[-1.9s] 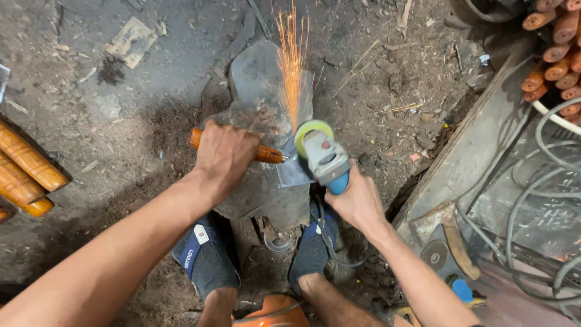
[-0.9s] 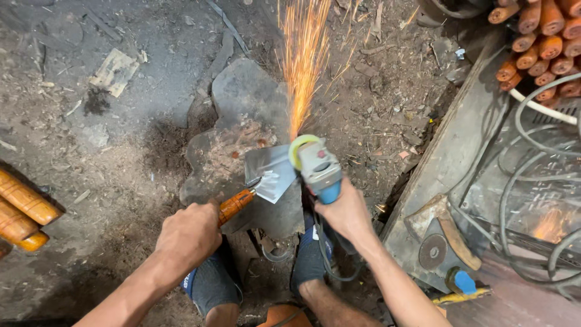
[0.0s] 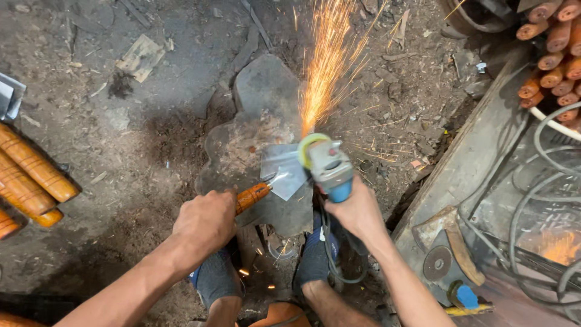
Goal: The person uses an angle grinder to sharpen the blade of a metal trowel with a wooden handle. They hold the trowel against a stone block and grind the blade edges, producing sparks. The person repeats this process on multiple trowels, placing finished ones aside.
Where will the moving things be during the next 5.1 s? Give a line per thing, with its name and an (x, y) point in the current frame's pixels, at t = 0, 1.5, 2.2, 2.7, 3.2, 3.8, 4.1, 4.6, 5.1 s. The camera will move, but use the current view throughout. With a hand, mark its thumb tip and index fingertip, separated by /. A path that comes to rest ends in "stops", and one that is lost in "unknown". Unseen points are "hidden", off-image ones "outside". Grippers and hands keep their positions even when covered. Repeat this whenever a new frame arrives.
angle grinder with yellow disc: (331, 173) (314, 167) (307, 168) (379, 165) (347, 173) (338, 180) (356, 168) (334, 181) (307, 197)
metal trowel with wooden handle: (271, 182) (274, 185) (271, 186) (263, 177) (261, 166) stops
left hand: (227, 220)/(225, 207) (227, 221)/(228, 207) (224, 228)/(221, 214) (201, 204)/(206, 186) (196, 184)/(199, 172) (193, 186)/(198, 172) (196, 187)/(202, 173) (202, 188)/(205, 177) (205, 192)/(206, 180)
right hand: (328, 204)/(344, 175) (314, 203)/(325, 174) (308, 203)/(321, 173) (364, 183)/(378, 168) (340, 205)/(347, 177) (334, 213)/(342, 189) (347, 197)/(361, 177) (330, 215)/(340, 191) (311, 231)/(319, 200)

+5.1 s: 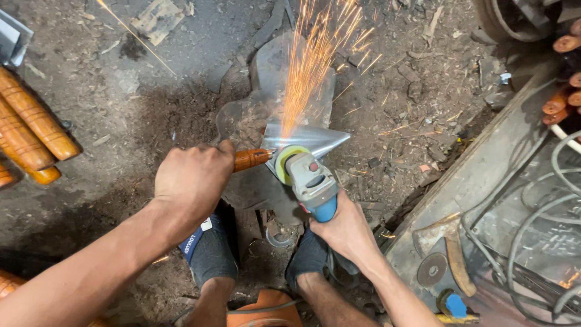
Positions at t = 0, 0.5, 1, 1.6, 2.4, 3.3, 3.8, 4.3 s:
angle grinder with yellow disc: (314, 187) (309, 189) (368, 163) (366, 160) (387, 160) (374, 156) (394, 180) (324, 182)
left hand: (212, 168)/(214, 156) (211, 172)/(214, 159) (209, 174)/(213, 163) (210, 179)/(214, 167) (207, 180)/(210, 167) (204, 180)/(207, 170) (238, 167)/(222, 151) (243, 170)/(217, 155)
right hand: (315, 222)/(326, 192) (311, 226)/(324, 194) (353, 191)/(369, 170) (354, 190)/(383, 167) (369, 183)/(385, 166) (359, 183)/(373, 167) (376, 194)/(383, 181) (313, 219)/(325, 192)

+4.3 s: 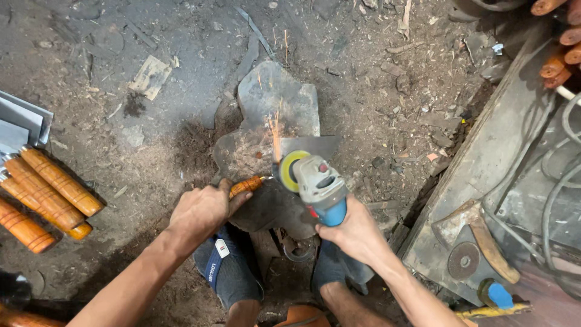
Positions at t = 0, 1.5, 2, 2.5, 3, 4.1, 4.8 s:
angle grinder with yellow disc: (324, 193) (313, 181) (316, 175) (327, 176) (345, 182) (314, 176) (341, 167)
metal trowel with wooden handle: (271, 177) (272, 177) (272, 176) (274, 177) (261, 176) stops
left hand: (246, 195)/(222, 186) (247, 196)/(223, 193) (246, 196)/(223, 191) (246, 196)/(222, 191) (233, 206)/(202, 187) (225, 199)/(199, 196) (230, 197)/(203, 191)
right hand: (320, 231)/(328, 201) (311, 213)/(317, 183) (311, 211)/(317, 187) (320, 214)/(324, 191) (334, 215)/(343, 187) (308, 212)/(309, 197) (330, 198)/(336, 181)

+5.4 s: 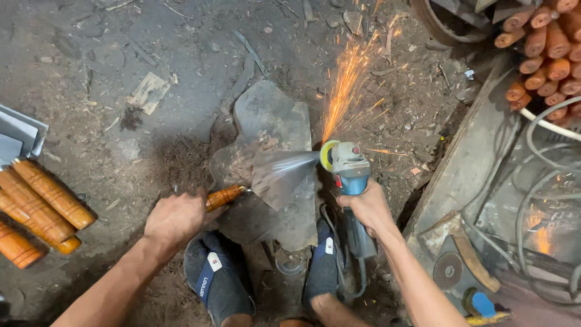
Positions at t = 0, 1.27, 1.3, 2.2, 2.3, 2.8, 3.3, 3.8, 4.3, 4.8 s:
angle grinder with yellow disc: (351, 176) (310, 176) (317, 174) (297, 173) (301, 172) (363, 175) (353, 183) (309, 212) (365, 179) (317, 200)
metal trowel with wooden handle: (254, 185) (256, 185) (257, 184) (255, 185) (256, 186) (250, 181) (245, 178) (249, 177) stops
left hand: (222, 210)/(197, 204) (220, 209)/(197, 202) (220, 209)/(197, 202) (221, 213)/(197, 202) (222, 216)/(197, 203) (220, 212)/(193, 195) (217, 206)/(183, 199) (219, 204)/(193, 187) (219, 204)/(193, 187) (220, 204)/(189, 191)
right hand: (337, 200)/(343, 188) (306, 209)/(311, 186) (310, 207)/(315, 184) (296, 210)/(303, 184) (297, 208)/(302, 184) (350, 193)/(356, 182) (344, 206)/(347, 189) (310, 247)/(311, 218) (355, 198)/(359, 186) (317, 238)/(315, 218)

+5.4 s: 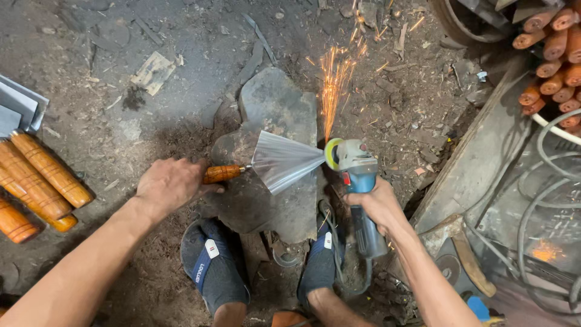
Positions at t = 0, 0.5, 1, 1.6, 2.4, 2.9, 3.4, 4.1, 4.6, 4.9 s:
angle grinder with yellow disc: (360, 178) (313, 188) (333, 186) (318, 184) (311, 185) (352, 175) (310, 179) (382, 189) (371, 189) (367, 189)
metal trowel with wooden handle: (254, 166) (254, 166) (254, 165) (255, 166) (255, 169) (253, 170) (248, 171) (91, 128) outside outside
speckled metal trowel with wooden handle: (9, 220) (9, 220) (9, 220) (9, 220) (9, 220) (9, 220) (9, 220) (9, 220) (9, 220) outside
left hand: (219, 193)/(187, 183) (221, 193)/(188, 181) (222, 192)/(191, 182) (223, 192)/(195, 176) (223, 193)/(196, 175) (223, 194)/(197, 173) (219, 195)/(195, 176) (134, 185)/(104, 174) outside outside
right hand: (347, 200)/(351, 189) (312, 225)/(312, 209) (326, 220)/(329, 200) (313, 221)/(314, 204) (307, 226)/(306, 204) (340, 201)/(344, 184) (303, 216)/(310, 189) (371, 203)/(367, 191) (357, 210)/(355, 200) (356, 209)/(356, 192)

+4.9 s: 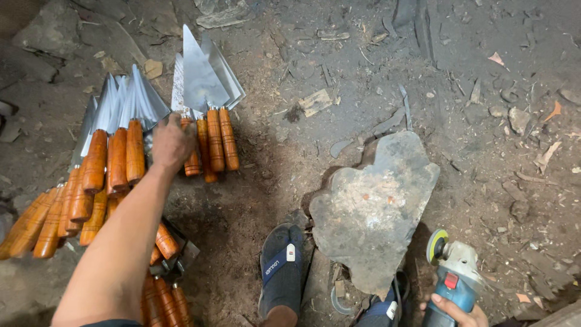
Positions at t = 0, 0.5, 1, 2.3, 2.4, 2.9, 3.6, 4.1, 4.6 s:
angle grinder with yellow disc: (455, 282) (450, 287) (457, 282) (419, 262) (431, 261) (417, 265) (425, 258) (417, 261) (418, 246)
speckled metal trowel with wooden handle: (183, 114) (173, 83) (393, 211) (396, 232) (395, 232) (395, 232) (394, 232) (396, 229) (392, 232)
left hand: (197, 119)/(178, 108) (193, 85)/(164, 77) (374, 251)/(361, 231) (387, 281)/(378, 281) (387, 282)/(379, 282) (387, 280)/(376, 278) (383, 280)/(372, 278) (377, 272)/(365, 267) (368, 268)/(357, 260)
right hand: (435, 295)/(439, 280) (430, 298)/(429, 291) (429, 299)/(440, 289) (411, 286)/(444, 267) (413, 290)/(446, 271) (408, 292)/(439, 276) (413, 287)/(442, 268) (409, 293)/(438, 271) (414, 277)/(434, 252)

